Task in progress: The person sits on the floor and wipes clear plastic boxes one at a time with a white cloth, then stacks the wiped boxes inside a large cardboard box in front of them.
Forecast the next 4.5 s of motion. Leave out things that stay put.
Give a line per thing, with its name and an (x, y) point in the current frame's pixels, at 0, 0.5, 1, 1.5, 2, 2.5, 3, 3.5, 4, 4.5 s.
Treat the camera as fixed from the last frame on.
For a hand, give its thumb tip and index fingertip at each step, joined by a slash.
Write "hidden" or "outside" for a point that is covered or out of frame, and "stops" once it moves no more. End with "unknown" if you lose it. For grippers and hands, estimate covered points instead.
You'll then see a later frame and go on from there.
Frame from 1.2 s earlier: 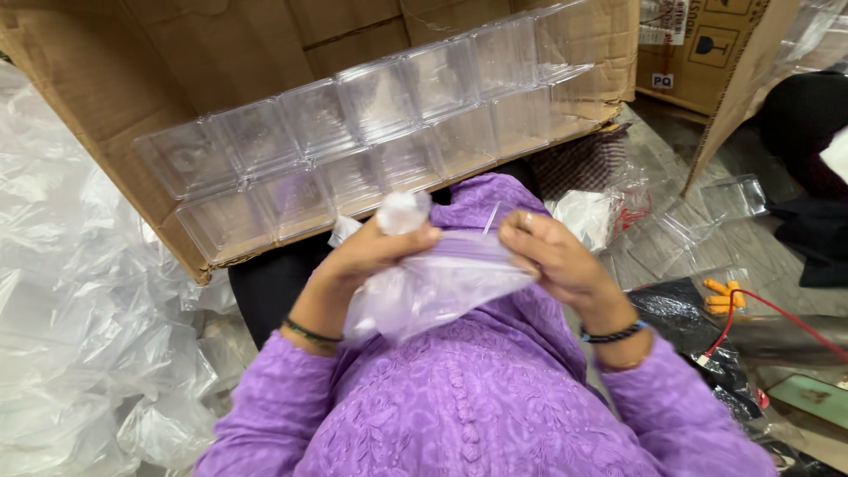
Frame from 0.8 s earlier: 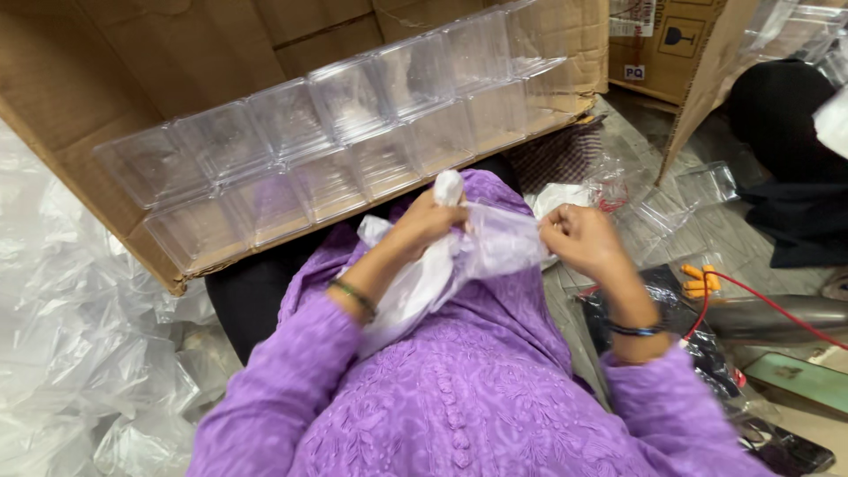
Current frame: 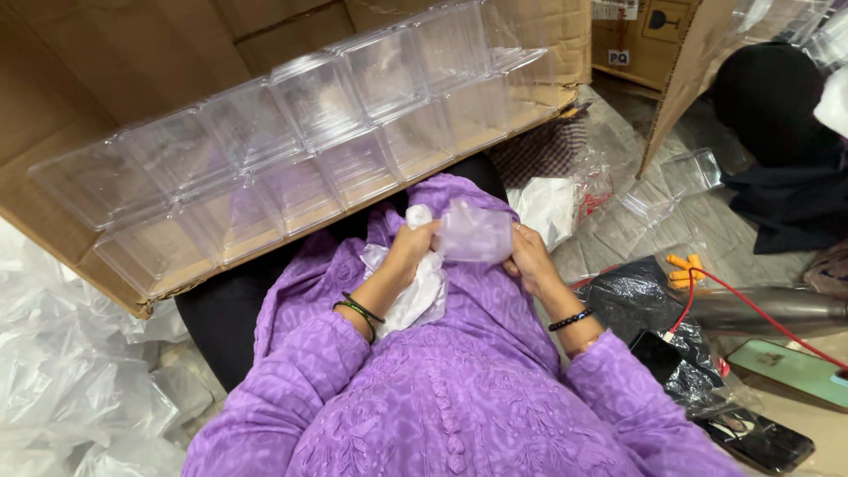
white cloth: (421, 276) (435, 270) (208, 401) outside (134, 281) (228, 245) (227, 253) (279, 252) (124, 317) (329, 200)
clear plastic box in a thin bag: (474, 235) (505, 180) (234, 275) hidden hidden hidden hidden hidden hidden hidden
thin clear plastic bag: hidden hidden hidden hidden (251, 281) (298, 236) (295, 237) (314, 246) (318, 319) (278, 55)
left hand: (439, 220)/(444, 228) (454, 205)/(460, 202) (223, 314)/(214, 283) outside (150, 250)/(178, 213) (279, 224)/(278, 221) (276, 231)/(268, 230) (301, 244)/(304, 240) (160, 299)/(177, 286) (293, 94)/(290, 79)
right hand: (505, 226)/(496, 234) (472, 233)/(478, 174) (271, 289)/(253, 232) (350, 253)/(340, 219) (265, 221)/(265, 214) (348, 204)/(352, 197) (343, 213)/(334, 193) (357, 225)/(361, 230) (408, 192)/(403, 186) (358, 56)/(358, 57)

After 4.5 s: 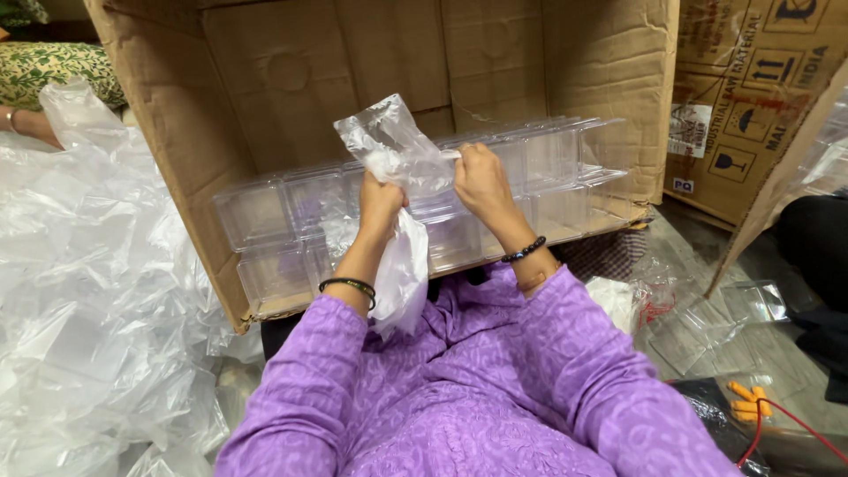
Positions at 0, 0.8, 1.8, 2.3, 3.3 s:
white cloth: (404, 265) (416, 270) (474, 358) (457, 363) (462, 378)
thin clear plastic bag: (398, 146) (390, 150) (539, 316) (528, 346) (517, 287)
clear plastic box: hidden hidden (543, 322) (529, 341) (519, 290)
left hand: (398, 175)/(398, 163) (400, 186)/(405, 183) (517, 297)/(521, 301) (503, 302)/(495, 304) (518, 327)/(527, 310)
right hand: (461, 157)/(460, 157) (455, 157)/(457, 158) (587, 326)/(585, 337) (552, 315)/(553, 326) (560, 269)/(539, 269)

